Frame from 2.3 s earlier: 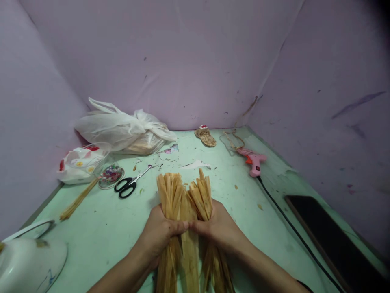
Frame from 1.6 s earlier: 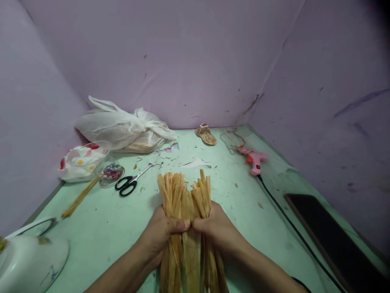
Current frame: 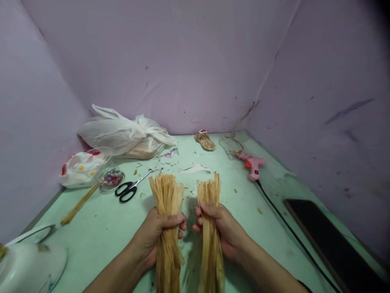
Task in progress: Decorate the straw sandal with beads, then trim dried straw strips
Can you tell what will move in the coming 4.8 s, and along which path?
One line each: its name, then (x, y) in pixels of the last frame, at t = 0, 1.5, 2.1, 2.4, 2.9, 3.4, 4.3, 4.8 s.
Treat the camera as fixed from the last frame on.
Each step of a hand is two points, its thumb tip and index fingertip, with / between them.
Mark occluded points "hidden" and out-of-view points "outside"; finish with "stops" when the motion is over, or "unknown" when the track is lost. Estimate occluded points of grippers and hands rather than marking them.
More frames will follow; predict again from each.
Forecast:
bundle of dried straw strips: (168, 230) (158, 224) (174, 232) (174, 230) (171, 221) (167, 224) (170, 226) (173, 232)
bundle of dried straw strips: (211, 230) (246, 225) (210, 230) (213, 227) (212, 220) (211, 221) (205, 225) (204, 233)
left hand: (186, 219)/(184, 215) (173, 207)/(166, 206) (192, 227)/(192, 222) (187, 222)/(189, 213) (188, 222)/(194, 208) (183, 222)/(180, 218) (189, 224)/(188, 204) (190, 232)/(189, 211)
right hand: (196, 199)/(198, 211) (228, 202)/(228, 205) (196, 204)/(198, 217) (197, 206)/(200, 209) (192, 215)/(199, 212) (200, 213)/(202, 209) (188, 226)/(184, 206) (188, 231)/(182, 214)

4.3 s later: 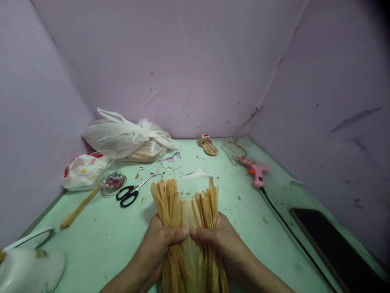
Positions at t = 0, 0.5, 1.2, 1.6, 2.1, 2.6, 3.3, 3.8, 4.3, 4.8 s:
bundle of dried straw strips: (172, 234) (175, 241) (141, 231) (164, 239) (170, 243) (172, 245) (170, 246) (140, 226) (174, 244) (184, 244)
bundle of dried straw strips: (209, 234) (208, 243) (255, 232) (216, 243) (209, 246) (210, 247) (213, 248) (274, 235) (212, 247) (210, 244)
left hand: (192, 233)/(191, 211) (193, 241)/(192, 219) (164, 227)/(167, 209) (184, 229)/(187, 211) (192, 239)/(192, 227) (193, 241)/(192, 223) (190, 235)/(187, 226) (157, 203)/(155, 199) (198, 239)/(196, 235) (206, 257)/(204, 215)
right hand: (191, 236)/(186, 213) (190, 241)/(184, 222) (241, 203)/(243, 193) (196, 222)/(198, 218) (185, 238)/(186, 229) (189, 244)/(188, 232) (198, 236)/(195, 230) (257, 197)/(250, 189) (193, 225)/(192, 236) (187, 232)/(194, 226)

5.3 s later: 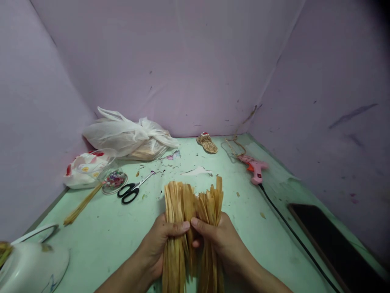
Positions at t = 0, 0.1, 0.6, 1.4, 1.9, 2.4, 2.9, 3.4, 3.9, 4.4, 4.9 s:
bundle of dried straw strips: (175, 234) (175, 234) (172, 233) (177, 232) (175, 233) (182, 234) (173, 217) (176, 222) (173, 219) (175, 221) (157, 219)
bundle of dried straw strips: (210, 234) (211, 234) (211, 234) (210, 231) (212, 233) (208, 234) (216, 217) (209, 223) (208, 220) (207, 222) (209, 223)
left hand: (192, 226)/(197, 221) (191, 227)/(197, 219) (190, 226)/(196, 211) (193, 230)/(193, 208) (191, 226)/(188, 222) (201, 238)/(198, 210) (190, 219)/(188, 217) (191, 224)/(192, 210) (185, 222)/(186, 221) (189, 221)/(190, 199) (169, 206)/(165, 203)
right hand: (190, 218)/(191, 225) (191, 218)/(194, 226) (192, 219)/(195, 220) (194, 221)/(188, 211) (201, 202)/(204, 223) (189, 220)/(192, 220) (202, 210)/(201, 216) (191, 216)/(194, 216) (194, 220)/(187, 217) (194, 225)/(183, 208) (198, 211)/(189, 203)

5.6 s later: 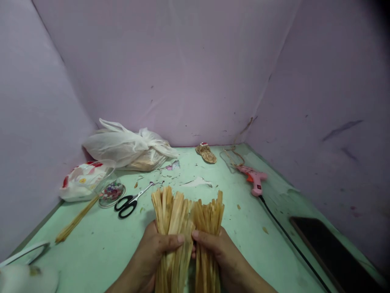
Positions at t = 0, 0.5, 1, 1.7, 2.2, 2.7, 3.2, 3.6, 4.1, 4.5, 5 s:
bundle of dried straw strips: (169, 240) (173, 245) (168, 244) (164, 253) (166, 252) (173, 254) (174, 253) (177, 255) (173, 254) (174, 259) (158, 249)
bundle of dried straw strips: (208, 243) (205, 246) (215, 244) (219, 257) (222, 255) (215, 254) (214, 253) (212, 255) (209, 255) (209, 260) (225, 255)
left hand: (189, 241)/(191, 224) (189, 248)/(189, 218) (183, 243)/(184, 223) (180, 253)/(186, 238) (180, 253)/(185, 234) (189, 253)/(190, 226) (192, 251)/(196, 225) (195, 248)/(194, 233) (194, 247)/(191, 220) (194, 249)/(191, 223) (175, 228)/(172, 226)
right hand: (192, 233)/(191, 238) (186, 244)/(182, 227) (202, 242)/(197, 231) (196, 236)/(202, 236) (199, 228)/(204, 230) (196, 235)/(195, 228) (197, 228)/(196, 228) (196, 233)/(193, 224) (188, 244)/(186, 227) (189, 249)/(187, 230) (210, 230)/(210, 229)

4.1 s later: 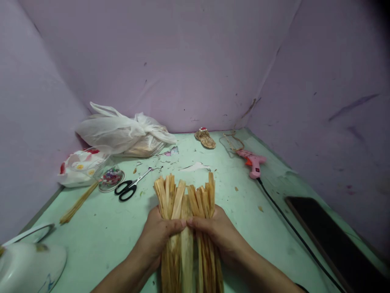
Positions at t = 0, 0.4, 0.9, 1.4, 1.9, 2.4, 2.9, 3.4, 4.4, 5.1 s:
bundle of dried straw strips: (172, 231) (173, 235) (157, 227) (158, 228) (169, 232) (166, 228) (167, 225) (174, 228) (177, 232) (173, 239)
bundle of dried straw strips: (206, 231) (206, 235) (222, 231) (223, 228) (210, 232) (218, 231) (216, 230) (211, 230) (209, 230) (208, 237)
left hand: (192, 225)/(190, 201) (192, 227)/(189, 204) (173, 208)/(170, 207) (179, 215)/(176, 202) (189, 222)/(186, 217) (182, 218)/(183, 214) (183, 219)/(183, 212) (190, 227)/(190, 224) (191, 211)/(195, 209) (192, 227)/(191, 212)
right hand: (186, 222)/(184, 207) (187, 226)/(185, 210) (207, 210)/(208, 209) (206, 199)/(209, 200) (199, 219)/(197, 210) (215, 217)/(204, 201) (205, 202)/(205, 205) (202, 195)/(204, 211) (191, 210)/(198, 214) (189, 218)/(194, 213)

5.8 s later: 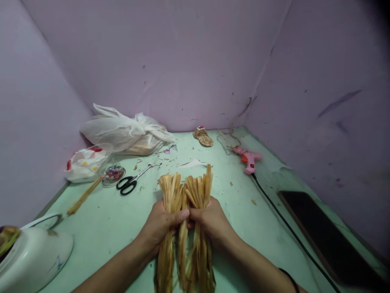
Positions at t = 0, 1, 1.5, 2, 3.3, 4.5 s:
bundle of dried straw strips: (201, 226) (197, 228) (197, 230) (197, 229) (194, 230) (198, 230)
left hand: (191, 212)/(190, 208) (184, 212)/(184, 200) (188, 215)/(187, 197) (187, 215)/(184, 200) (184, 220)/(183, 211) (185, 216)/(185, 209)
right hand: (185, 215)/(186, 207) (181, 214)/(182, 201) (180, 214)/(181, 200) (181, 215)/(179, 200) (184, 209)/(182, 207) (180, 211)/(183, 208)

